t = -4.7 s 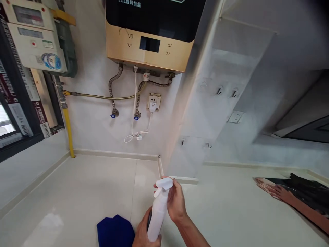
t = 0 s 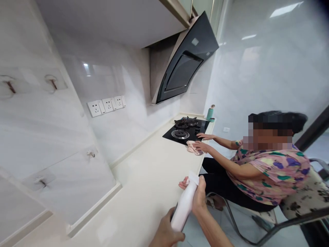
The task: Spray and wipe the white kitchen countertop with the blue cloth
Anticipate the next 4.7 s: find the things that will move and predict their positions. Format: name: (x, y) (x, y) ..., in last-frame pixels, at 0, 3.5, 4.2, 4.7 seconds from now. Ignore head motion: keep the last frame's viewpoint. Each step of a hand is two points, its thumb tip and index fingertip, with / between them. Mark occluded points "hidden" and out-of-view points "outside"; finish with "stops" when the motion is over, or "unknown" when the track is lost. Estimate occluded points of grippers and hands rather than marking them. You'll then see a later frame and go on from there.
left hand: (184, 242)/(180, 207) outside (62, 230)/(62, 221) outside

